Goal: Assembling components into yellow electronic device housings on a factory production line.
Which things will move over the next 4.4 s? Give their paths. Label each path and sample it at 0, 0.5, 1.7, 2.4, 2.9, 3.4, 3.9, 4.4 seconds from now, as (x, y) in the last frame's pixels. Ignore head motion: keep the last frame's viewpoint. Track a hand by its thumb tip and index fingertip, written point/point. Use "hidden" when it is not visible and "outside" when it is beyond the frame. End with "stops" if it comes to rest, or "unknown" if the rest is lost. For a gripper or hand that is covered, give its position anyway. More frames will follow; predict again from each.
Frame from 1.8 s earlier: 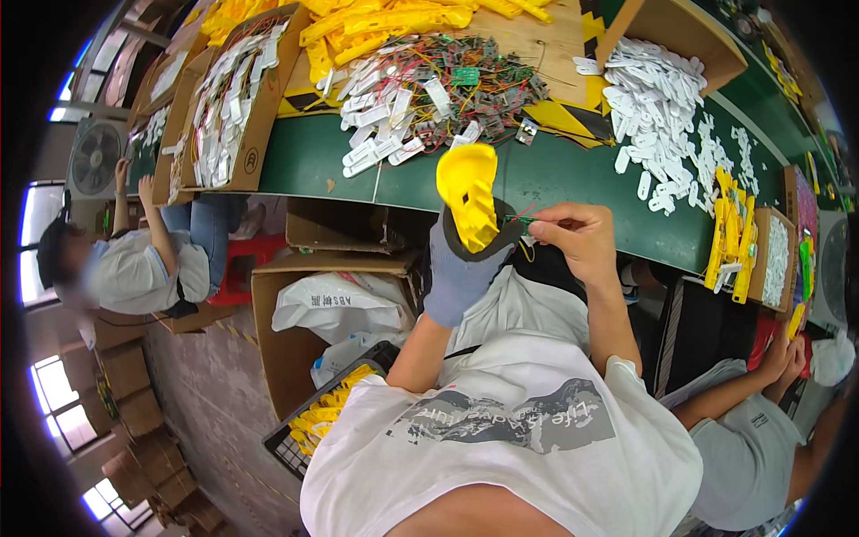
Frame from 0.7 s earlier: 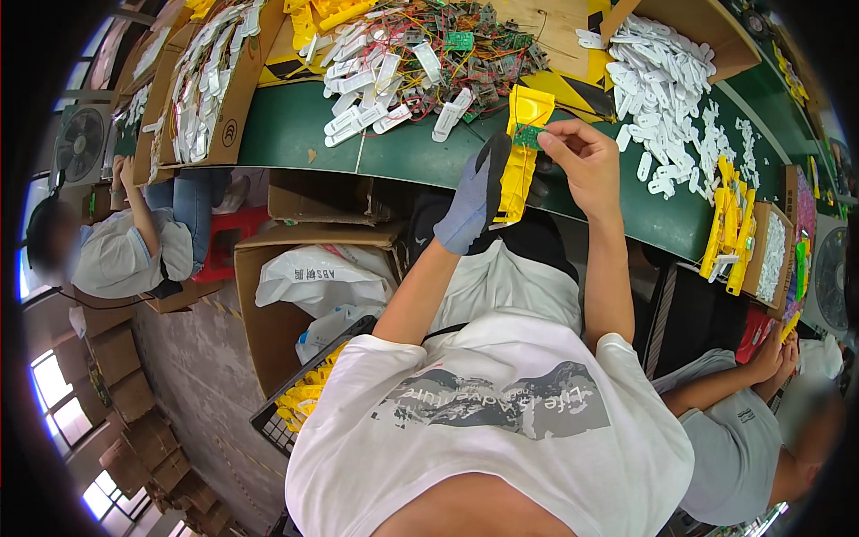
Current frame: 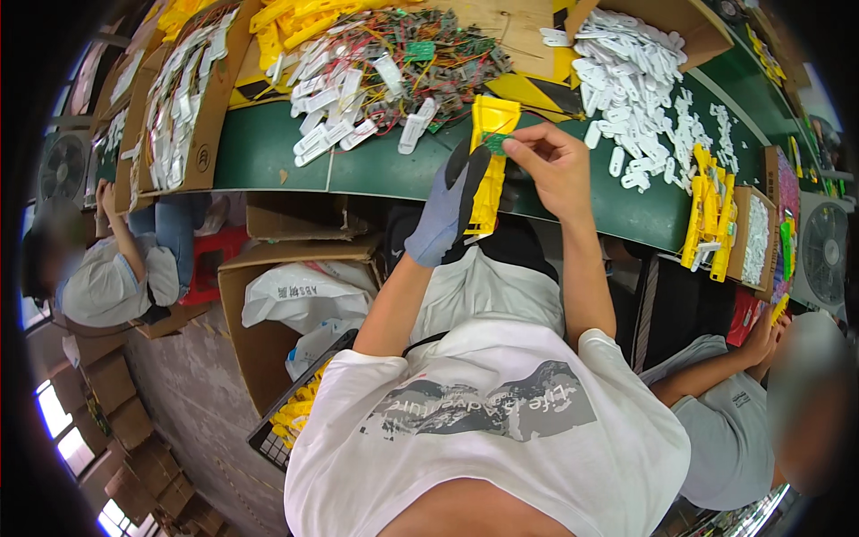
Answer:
yellow plastic housing: (489, 166) (483, 168) (523, 171) (530, 175) (540, 172) (541, 175) (533, 172) (528, 173)
green circuit board with wires: (497, 144) (483, 142) (527, 152) (532, 152) (545, 153) (547, 152) (539, 153) (531, 160)
white oval plastic piece: hidden hidden (609, 153) (559, 159) (565, 170) (551, 150) (547, 152) (551, 160)
left hand: (479, 147)/(495, 153) (473, 147)/(484, 148) (527, 133)/(535, 133) (530, 144)/(529, 138) (537, 151)/(534, 125) (534, 158)/(533, 138) (531, 162)/(530, 141) (531, 169)/(533, 149)
right hand: (506, 147)/(509, 139) (497, 146)/(501, 154) (610, 162)/(622, 160) (554, 157)/(554, 154) (558, 169)/(559, 165) (544, 172)/(548, 138) (544, 167)/(544, 141) (546, 182)/(548, 155)

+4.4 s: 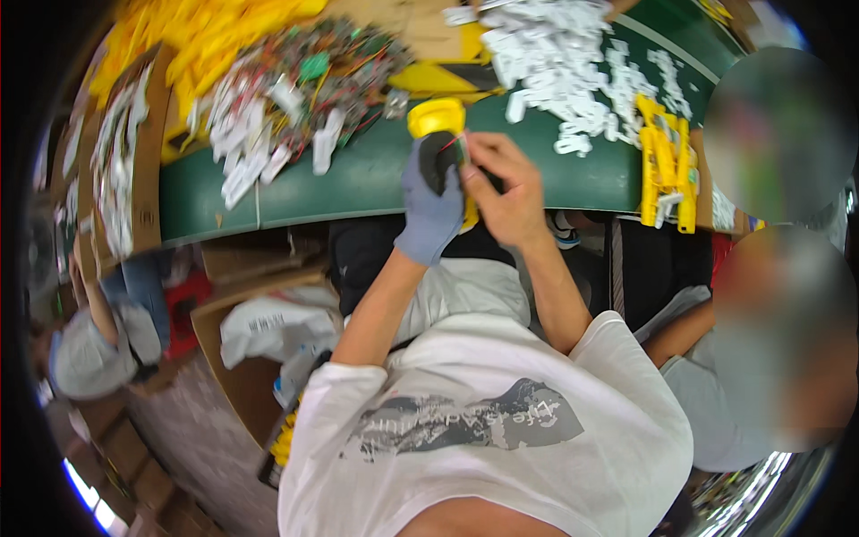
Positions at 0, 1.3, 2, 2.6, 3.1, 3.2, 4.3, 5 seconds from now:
yellow plastic housing: (454, 164) (654, 143) stops
green circuit board with wires: (455, 149) (651, 117) stops
yellow plastic housing: hidden hidden outside (247, 136) (245, 119) (254, 112) (470, 161) (477, 164)
green circuit board with wires: hidden hidden hidden (404, 45) outside (476, 39) (479, 138) (484, 139)
left hand: (447, 162)/(444, 141) outside outside (309, 169)/(236, 132) (278, 156)/(235, 114) (292, 128)/(240, 109) (455, 145)/(468, 130) (474, 142)/(477, 137)
right hand: (464, 172)/(460, 143) (632, 167)/(634, 162) (507, 149)/(508, 136) (409, 52)/(414, 34) outside (494, 45)/(501, 38) (488, 139)/(492, 133) (507, 134)/(503, 143)

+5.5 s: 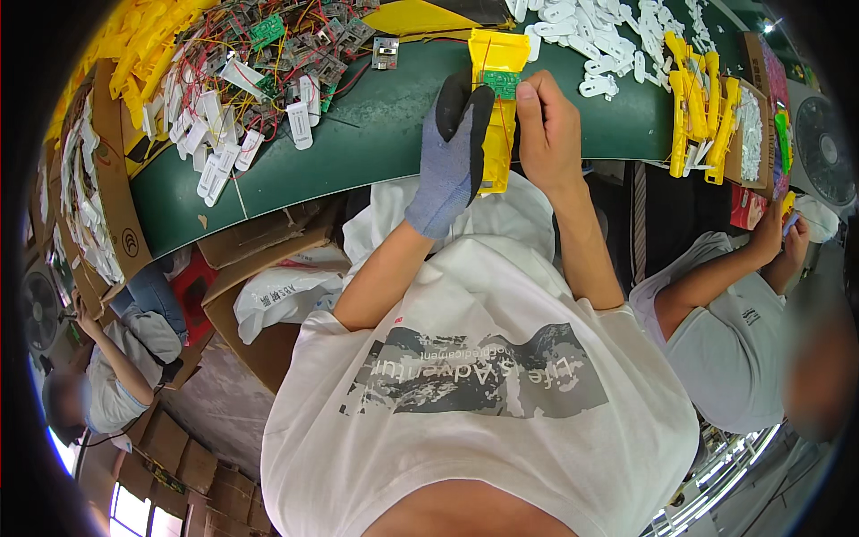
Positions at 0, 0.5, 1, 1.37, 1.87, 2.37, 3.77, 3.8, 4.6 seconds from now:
yellow plastic housing: (497, 113) (492, 119) (480, 117) (475, 118) (481, 117) (483, 118) (488, 119) (489, 115) (476, 118)
green circuit board with wires: (499, 85) (494, 92) (476, 87) (473, 90) (483, 93) (488, 94) (496, 96) (497, 91) (474, 94)
white oval plastic piece: hidden hidden (550, 31) (540, 46) (511, 121) (524, 115) (518, 112) (519, 107) (598, 90)
left hand: (488, 93)/(493, 85) (477, 108)/(470, 81) (480, 89)/(471, 72) (471, 86)/(470, 78) (476, 91)/(478, 79) (480, 95)/(479, 79) (486, 106)/(483, 81) (485, 106)/(482, 82) (476, 94)/(469, 73)
right hand: (522, 87)/(521, 102) (523, 90)/(523, 105) (560, 44)/(566, 45) (537, 56)/(553, 55) (518, 114)/(512, 94) (511, 121)/(524, 102) (507, 112)/(512, 104) (507, 112)/(511, 105) (596, 92)/(598, 84)

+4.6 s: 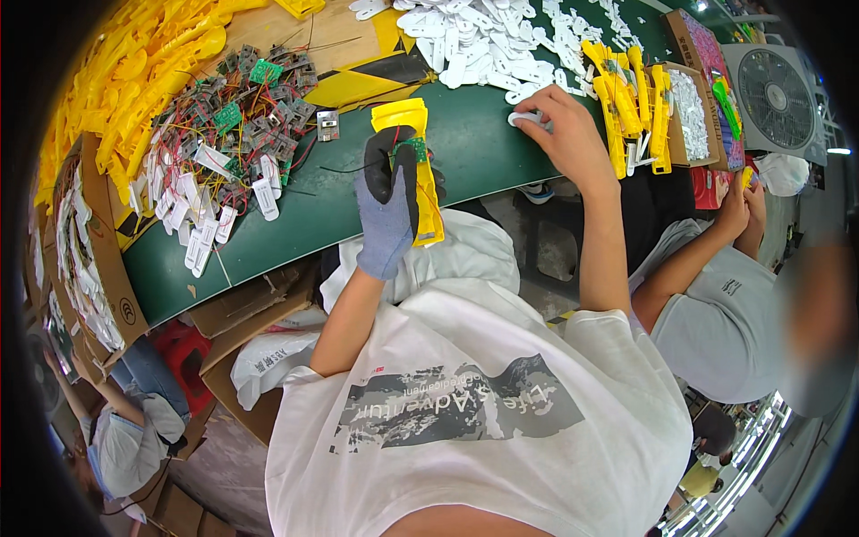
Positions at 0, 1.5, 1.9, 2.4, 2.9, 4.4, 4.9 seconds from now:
yellow plastic housing: (417, 172) (429, 164) (426, 164) (453, 157) (652, 98) (643, 93) (643, 93)
green circuit board with wires: (412, 150) (431, 146) (429, 147) (452, 154) (650, 89) (636, 69) (636, 69)
white oval plastic piece: hidden (438, 146) (437, 147) (467, 146) hidden hidden hidden
yellow plastic housing: hidden hidden hidden hidden hidden (251, 225) (251, 245)
left hand: (412, 150)/(405, 132) (420, 157)/(417, 134) (419, 162)/(413, 140) (452, 190)/(443, 152) (460, 210)/(467, 151) (272, 240)/(248, 228) (312, 258)/(257, 233)
right hand: (525, 122)/(525, 114) (437, 170)/(434, 129) (438, 168)/(432, 132) (452, 204)/(477, 129) (645, 111)/(672, 101) (346, 135)/(355, 117) (430, 65)/(441, 64)

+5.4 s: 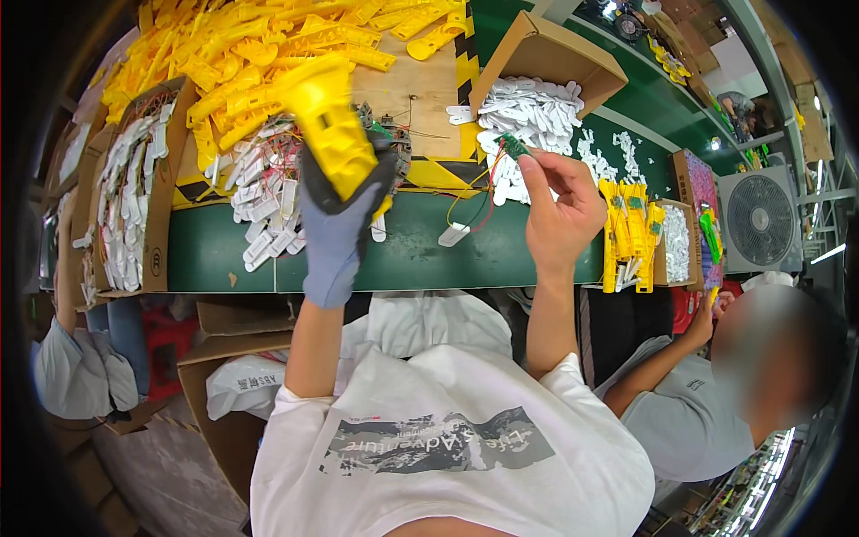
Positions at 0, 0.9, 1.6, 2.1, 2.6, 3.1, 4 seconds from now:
yellow plastic housing: (334, 133) (421, 183) (422, 218) (430, 234) (434, 239) (447, 241) (443, 245)
green circuit board with wires: (513, 146) (481, 190) (483, 191) (500, 210) (469, 255) (455, 225) (449, 226)
left hand: (383, 178)/(336, 133) (450, 213)/(440, 163) (455, 250)/(439, 214) (453, 266)/(439, 236) (420, 220)/(447, 220) (433, 223)/(448, 224) (436, 226)/(442, 224)
right hand: (526, 165)/(538, 158) (491, 211)/(501, 208) (498, 205)/(503, 197) (517, 214)/(520, 211) (483, 261)/(480, 246) (469, 226)/(466, 216) (464, 233)/(465, 240)

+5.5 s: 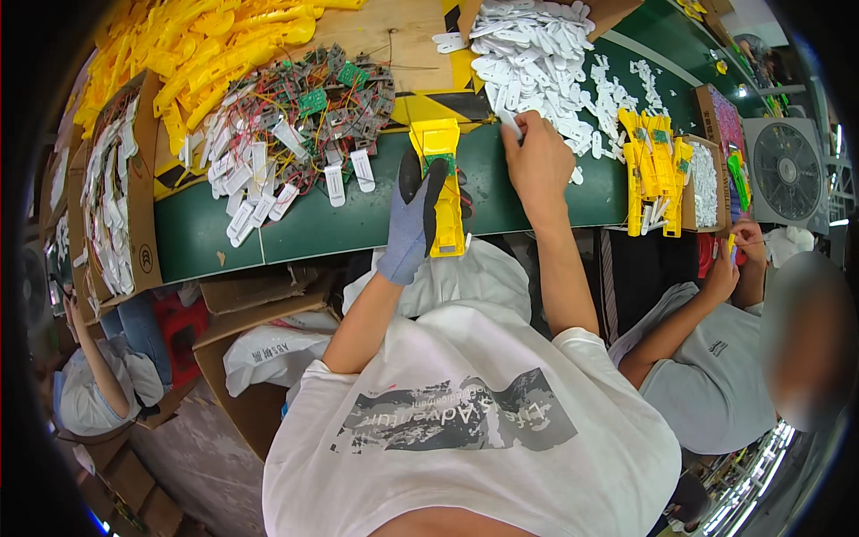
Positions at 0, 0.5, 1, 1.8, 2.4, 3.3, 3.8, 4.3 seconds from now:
white oval plastic piece: (510, 124) (481, 179) (474, 180) (492, 177) (482, 180) (464, 170) (466, 170) (493, 173)
left hand: (441, 162)/(441, 152) (438, 161)/(431, 141) (441, 177)/(441, 162) (444, 177)/(445, 156) (446, 173)/(443, 153) (447, 180)/(443, 161) (454, 179)/(445, 160) (436, 180)/(433, 166)
right hand: (510, 126)/(525, 126) (477, 187)/(470, 176) (467, 181)/(469, 173) (490, 180)/(482, 174) (478, 177)/(478, 161) (458, 192)/(457, 156) (462, 188)/(461, 156) (497, 165)/(480, 159)

